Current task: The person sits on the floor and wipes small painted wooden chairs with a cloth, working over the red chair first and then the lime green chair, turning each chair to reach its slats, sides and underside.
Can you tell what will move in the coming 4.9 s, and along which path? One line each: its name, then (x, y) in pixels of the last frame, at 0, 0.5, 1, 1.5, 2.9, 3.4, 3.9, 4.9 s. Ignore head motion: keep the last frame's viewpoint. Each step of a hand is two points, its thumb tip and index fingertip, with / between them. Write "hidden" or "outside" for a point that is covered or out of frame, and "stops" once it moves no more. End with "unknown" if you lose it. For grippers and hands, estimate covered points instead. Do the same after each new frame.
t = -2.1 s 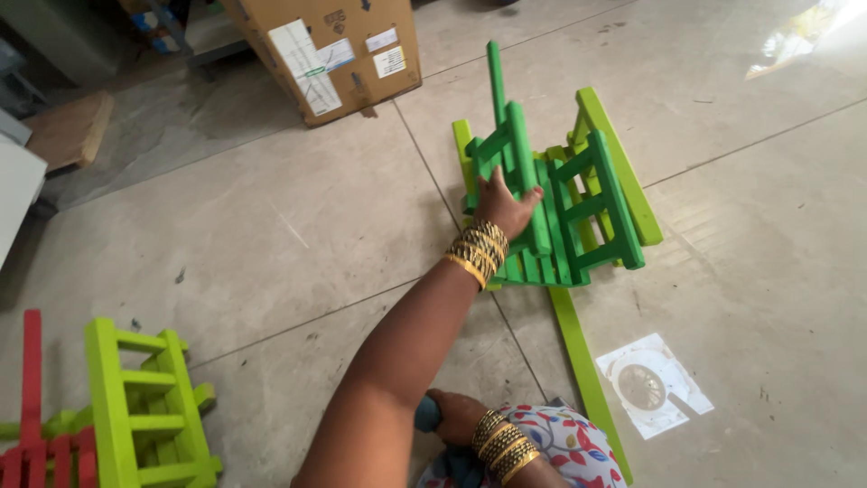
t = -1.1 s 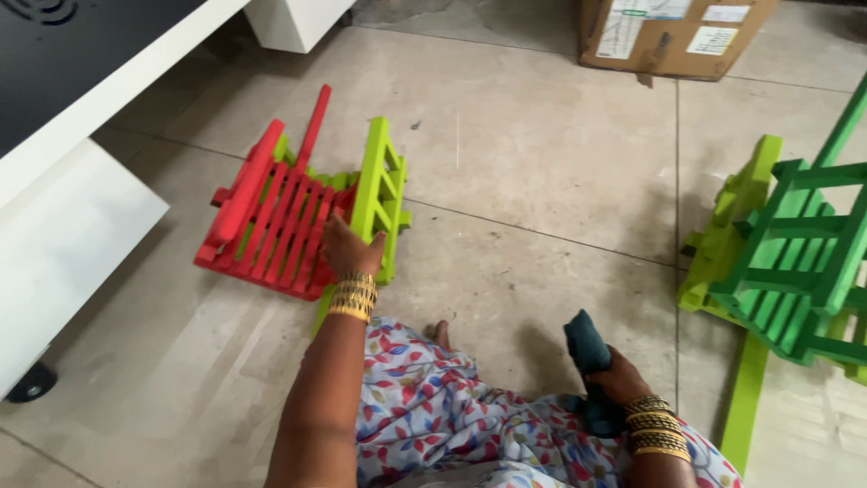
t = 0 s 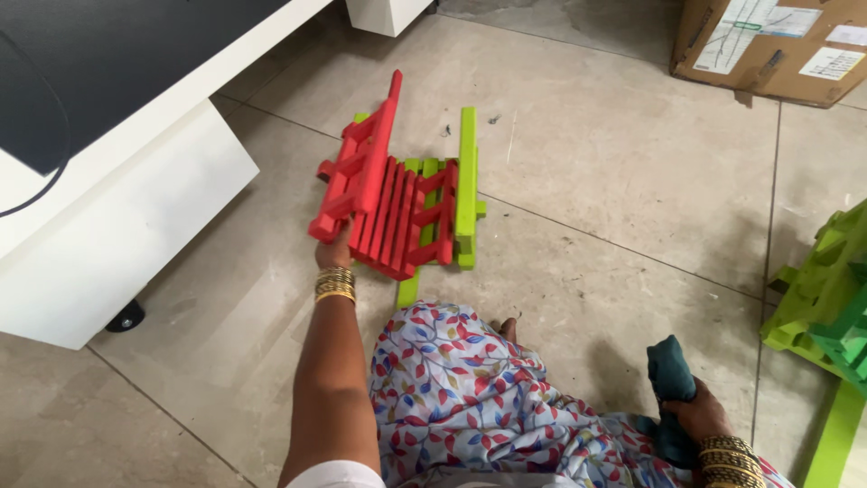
red wooden slatted chair: (383, 203) (392, 199) (363, 207) (380, 187) (600, 314) (608, 313) (610, 313) (602, 297)
dark teal cloth: (672, 386) (681, 388) (672, 384) (663, 375) (688, 388) (698, 388) (671, 386) (655, 384)
left hand: (348, 205)/(338, 208) (360, 200)/(343, 196) (307, 217)/(298, 212) (300, 227)/(293, 204) (541, 307)/(537, 305) (539, 321)/(505, 282) (552, 301)/(544, 279) (607, 345)/(609, 323)
right hand: (650, 393)/(675, 357) (655, 392)/(682, 358) (648, 391)/(674, 355) (643, 384)/(666, 351) (670, 389)/(705, 380) (677, 388)/(713, 379) (646, 389)/(670, 367) (633, 384)/(662, 367)

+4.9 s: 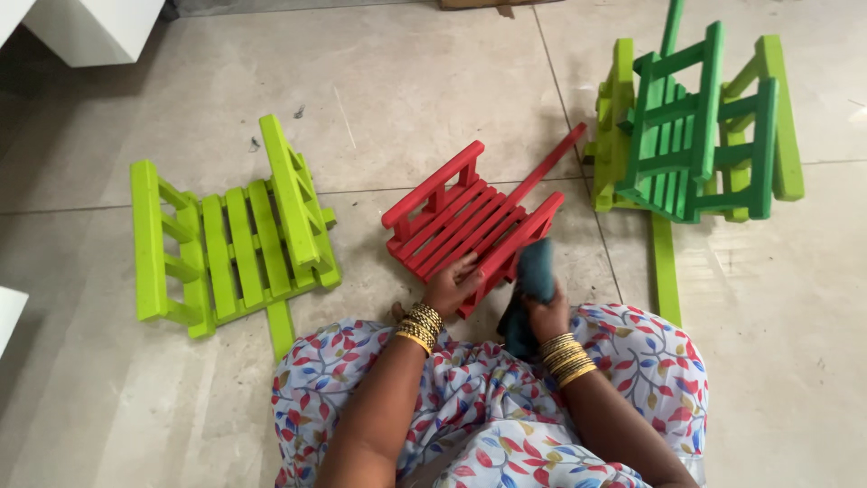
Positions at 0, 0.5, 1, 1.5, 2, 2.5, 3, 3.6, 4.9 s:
red wooden slatted chair: (462, 230) (466, 239) (460, 234) (457, 243) (461, 246) (463, 249) stops
dark teal cloth: (534, 279) (563, 278) (563, 278) (563, 279) (481, 283) (512, 255) (552, 219) (539, 226) (550, 228)
left hand: (485, 268)/(480, 249) (489, 298)/(482, 279) (473, 290)/(464, 272) (468, 321)/(457, 297) (487, 323)/(485, 302) (490, 327)/(487, 301) (494, 332)/(489, 291) (499, 343)/(499, 288) (498, 341)/(495, 289)
right hand: (519, 288)/(533, 263) (556, 269)/(573, 257) (552, 271)/(568, 260) (554, 273)/(571, 262) (479, 316)/(485, 277) (500, 276)/(518, 250) (543, 226)/(556, 206) (534, 250)/(541, 228) (546, 253)/(554, 234)

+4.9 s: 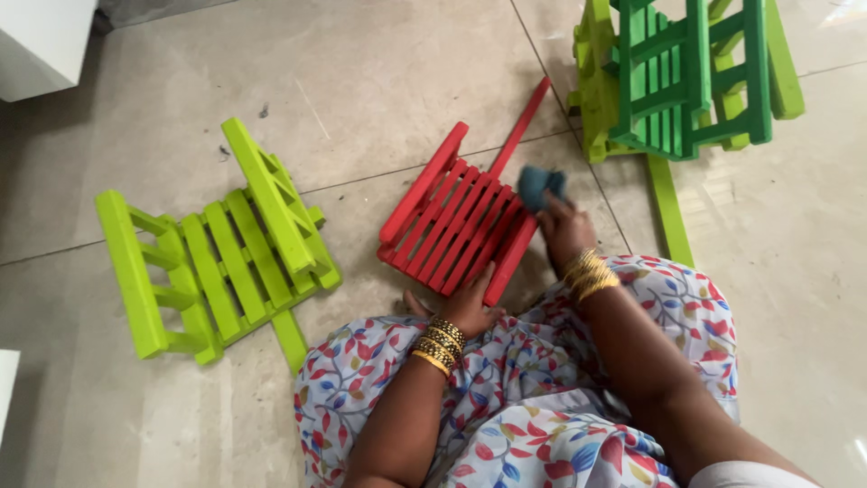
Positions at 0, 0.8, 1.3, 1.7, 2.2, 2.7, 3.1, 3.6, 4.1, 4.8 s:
red wooden slatted chair: (457, 228) (478, 238) (493, 233) (483, 246) (484, 251) (496, 236) (486, 251) (495, 235) (490, 231) (479, 233)
dark teal cloth: (539, 187) (518, 181) (438, 295) (491, 190) (478, 194) (449, 256) (516, 191) (444, 295) (500, 280) (516, 272)
left hand: (505, 310)/(493, 258) (425, 227)/(406, 218) (434, 236)/(417, 220) (434, 237)/(417, 220) (430, 240)/(412, 224) (432, 243)/(415, 226) (433, 241)/(416, 223) (436, 238)/(414, 219) (429, 230)/(413, 214) (424, 230)/(408, 212)
right hand: (539, 214)/(544, 193) (509, 180)/(516, 153) (435, 318)/(426, 306) (486, 195)/(500, 188) (484, 203)/(480, 196) (448, 292)/(440, 271) (510, 195)/(521, 190) (453, 329)/(440, 308) (512, 303)/(510, 290) (522, 283)/(523, 273)

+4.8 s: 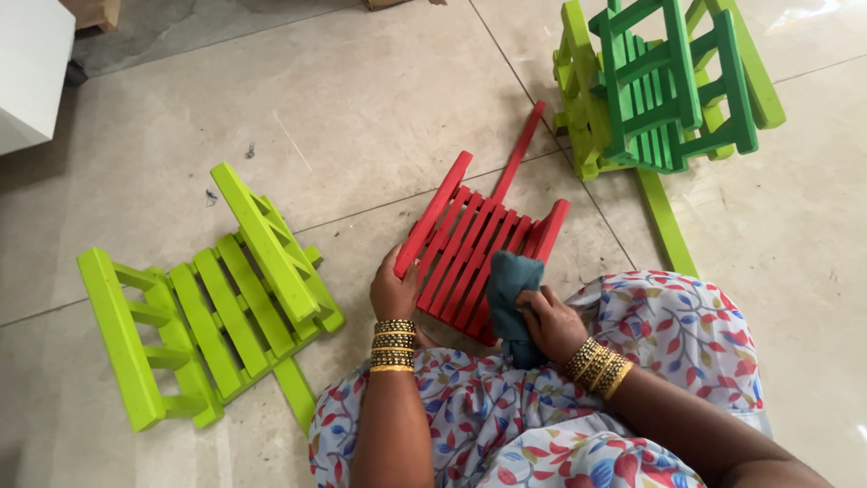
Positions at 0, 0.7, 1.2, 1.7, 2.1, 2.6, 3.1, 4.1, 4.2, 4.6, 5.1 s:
red wooden slatted chair: (471, 258) (441, 251) (425, 237) (424, 233) (433, 240) (439, 243) (435, 251) (434, 250) (435, 249) (440, 249) (441, 245)
dark teal cloth: (512, 294) (510, 241) (472, 258) (485, 258) (462, 268) (469, 273) (495, 231) (514, 221) (528, 207) (479, 275) (475, 283)
left hand: (416, 259)/(399, 242) (494, 310)/(475, 276) (433, 279)/(418, 257) (433, 278)/(418, 258) (477, 298)/(463, 278) (478, 308)/(474, 281) (483, 312)/(470, 281) (487, 313)/(471, 281) (488, 312)/(473, 279) (490, 313)/(481, 283) (492, 311)/(482, 287)
right hand: (519, 305)/(520, 294) (510, 276)/(524, 229) (490, 273)/(475, 236) (509, 273)/(498, 241) (463, 295)/(464, 264) (467, 301)/(468, 278) (495, 253)/(494, 250) (514, 232)/(516, 223) (523, 212)/(526, 204) (488, 297)/(487, 285) (483, 303)/(483, 291)

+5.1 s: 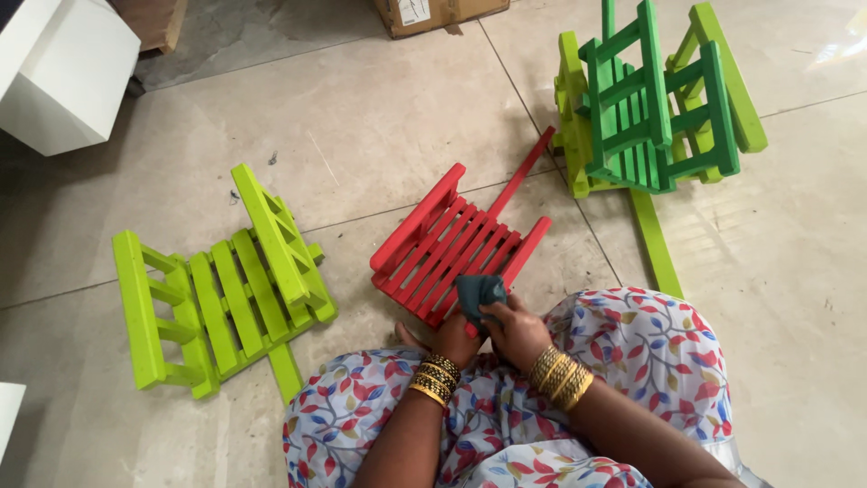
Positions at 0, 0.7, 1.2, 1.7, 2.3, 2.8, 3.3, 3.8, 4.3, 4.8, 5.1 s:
red wooden slatted chair: (448, 258) (449, 257) (450, 258) (446, 258) (459, 266) (490, 263) (482, 287) (479, 288) (479, 288) (491, 270) (492, 272)
dark teal cloth: (478, 296) (475, 293) (477, 296) (505, 249) (522, 250) (452, 271) (474, 185) (463, 186) (442, 212) (462, 248) (443, 280)
left hand: (495, 325)/(487, 302) (493, 327)/(487, 298) (496, 324)/(486, 301) (492, 326)/(480, 293) (393, 271)/(356, 257) (419, 270)/(404, 257) (422, 274)/(409, 264) (419, 276)/(404, 263) stops
right hand: (485, 315)/(486, 304) (487, 315)/(487, 305) (484, 317)/(483, 305) (504, 270)/(504, 260) (520, 271)/(521, 261) (453, 278)/(451, 261) (473, 194)/(472, 184) (463, 198)/(460, 189) (453, 226)/(446, 217) (447, 282)/(449, 272) (448, 294)/(454, 279)

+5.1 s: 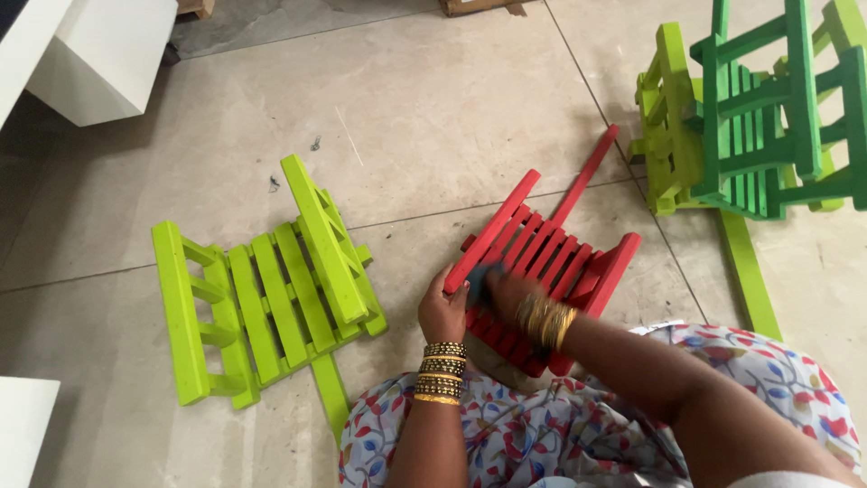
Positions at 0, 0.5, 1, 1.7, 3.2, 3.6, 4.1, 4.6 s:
red wooden slatted chair: (539, 278) (529, 287) (527, 266) (490, 254) (480, 236) stops
dark teal cloth: (484, 281) (553, 252) (483, 330) (613, 288) (518, 275) (520, 304) (516, 248) (561, 214)
left hand: (466, 282)/(450, 265) (469, 278)/(452, 261) (461, 271)/(434, 243) (533, 311)/(519, 288) (448, 286)/(462, 278) (468, 285)/(467, 276) stops
right hand: (489, 297)/(495, 281) (532, 275)/(543, 259) (496, 349)/(496, 329) (630, 268)/(645, 260) (526, 291)/(535, 251) (534, 334)/(513, 300) (513, 289)/(503, 249) (563, 224)/(562, 187)

